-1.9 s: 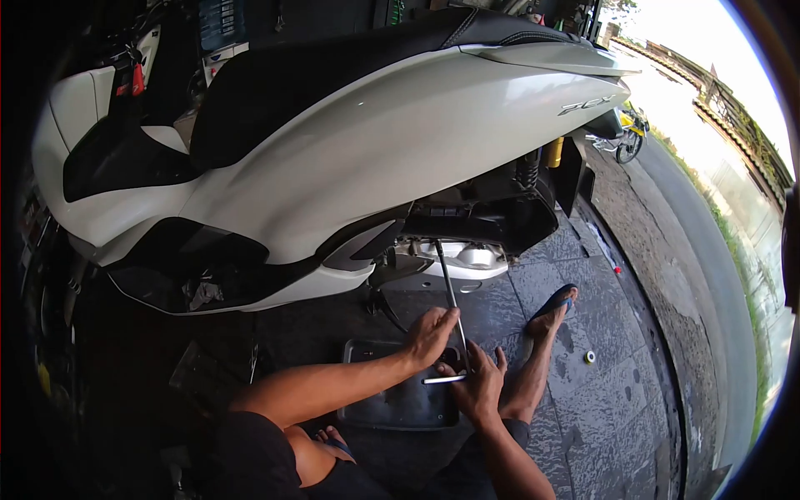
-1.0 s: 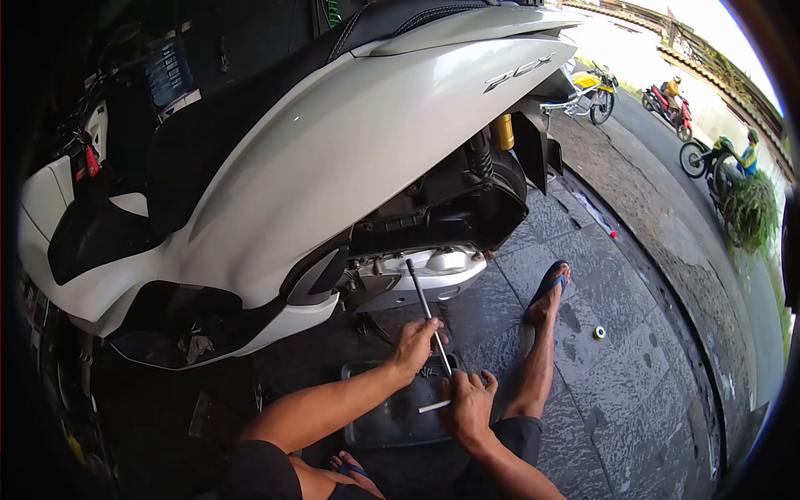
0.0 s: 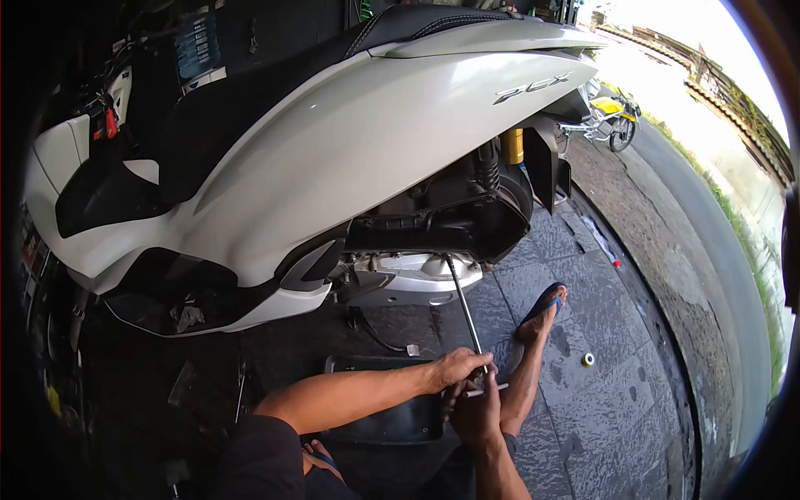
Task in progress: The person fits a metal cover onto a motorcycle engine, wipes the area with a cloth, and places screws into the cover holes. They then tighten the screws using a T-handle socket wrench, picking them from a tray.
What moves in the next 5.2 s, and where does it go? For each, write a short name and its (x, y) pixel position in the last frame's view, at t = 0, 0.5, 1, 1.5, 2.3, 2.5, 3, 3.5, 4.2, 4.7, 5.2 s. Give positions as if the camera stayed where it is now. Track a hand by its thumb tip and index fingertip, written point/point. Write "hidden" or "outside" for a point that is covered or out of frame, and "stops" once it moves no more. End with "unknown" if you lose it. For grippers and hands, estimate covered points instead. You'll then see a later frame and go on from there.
metal T-handle socket wrench: (472, 335) (472, 331) (476, 331) (474, 331) (469, 330) (469, 328) (471, 330) (471, 328) (474, 322) (468, 328) (418, 374)
left hand: (493, 352)/(490, 372) (496, 348)/(492, 366) (499, 344)/(492, 361) (496, 341)/(490, 357) (487, 336)/(480, 354) (488, 335)/(482, 351) (490, 333)/(483, 350) (491, 330)/(482, 346) (517, 378)/(518, 356) (536, 351)/(527, 356) (413, 334)/(408, 323)
right hand: (493, 371)/(472, 381) (474, 408)/(470, 391) (458, 416)/(451, 400) (451, 413)/(451, 391) (506, 390)/(513, 361) (478, 399)/(488, 379) (507, 371)/(497, 367) (466, 373)/(508, 340) (471, 359)/(494, 352) (481, 365)/(485, 359) (430, 410)/(431, 402)

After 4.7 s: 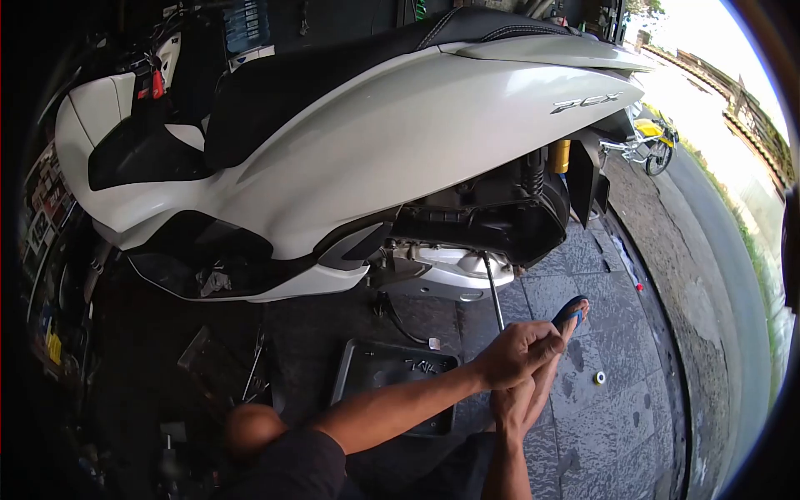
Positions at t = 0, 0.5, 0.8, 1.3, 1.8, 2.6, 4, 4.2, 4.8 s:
metal T-handle socket wrench: (500, 324) (441, 366) (438, 358) (429, 353) (431, 347) (644, 473) (512, 354) (514, 350) (511, 346)
left hand: (564, 352)/(553, 357) (442, 325)/(438, 315) (441, 316)/(442, 312) (427, 319)/(426, 312) (501, 387)/(504, 366) (506, 335)/(509, 349) (510, 300)/(516, 295) (507, 297)/(515, 290) (505, 295)/(513, 288)
right hand: (505, 363)/(509, 358) (448, 401)/(450, 394) (444, 390)/(447, 382) (427, 380)/(431, 379) (418, 386)/(420, 383) (637, 460)/(635, 450) (520, 377)/(522, 370) (524, 375)/(525, 368) (517, 374)/(518, 369)

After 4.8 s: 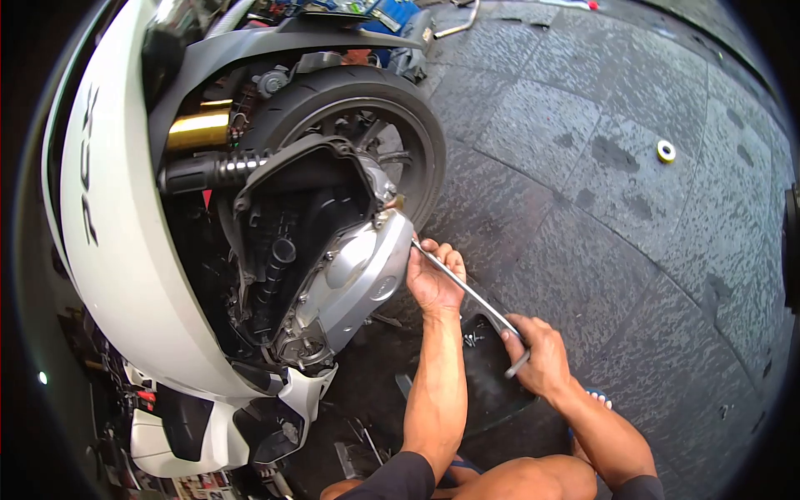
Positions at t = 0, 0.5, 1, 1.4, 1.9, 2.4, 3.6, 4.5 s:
metal T-handle socket wrench: (476, 297) (475, 303) (471, 308) (475, 307) (475, 305) (474, 311) (454, 324) (392, 355)
left hand: (414, 245)/(416, 225) (505, 307)/(526, 321) (502, 309)/(517, 324) (502, 305)/(514, 316) (508, 306)/(520, 317) (501, 303)/(512, 313) (412, 415)/(467, 343) (374, 341)/(406, 325)
right hand: (510, 330)/(512, 316) (497, 364)/(492, 380) (530, 370)/(526, 336) (534, 351)/(542, 322) (525, 379)/(519, 352) (546, 363)/(542, 326) (473, 344)/(501, 317) (704, 237)/(707, 227)

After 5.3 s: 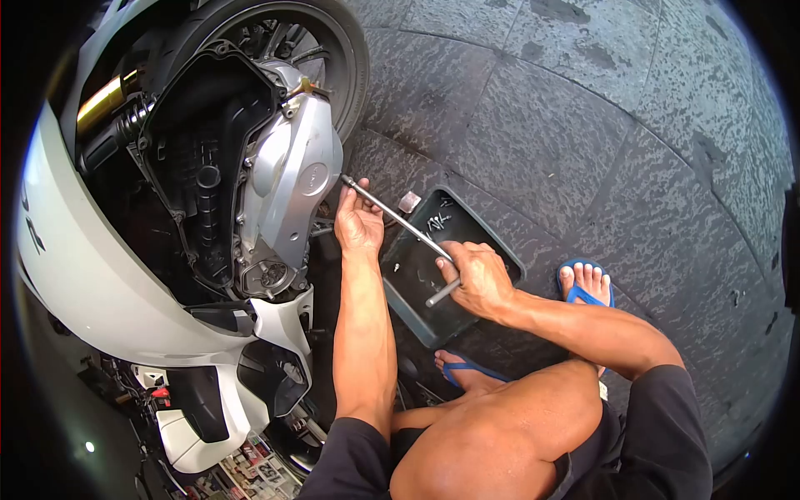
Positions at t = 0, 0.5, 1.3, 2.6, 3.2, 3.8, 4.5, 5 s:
metal T-handle socket wrench: (412, 230) (405, 213) (404, 222) (392, 231) (395, 232) (381, 273) (376, 273) (362, 290)
left hand: (351, 185)/(351, 175) (397, 202)/(417, 194) (420, 221)/(436, 233) (402, 211)/(421, 216) (318, 302)/(354, 268) (352, 247)/(355, 238) (325, 231)/(319, 220) (358, 280)/(381, 288)
right hand: (443, 259)/(446, 246) (440, 233)/(434, 239) (483, 267)/(481, 230) (413, 289)/(412, 217) (416, 287)/(439, 264) (400, 312)/(414, 301) (387, 316)/(399, 306) (389, 301)/(389, 311)

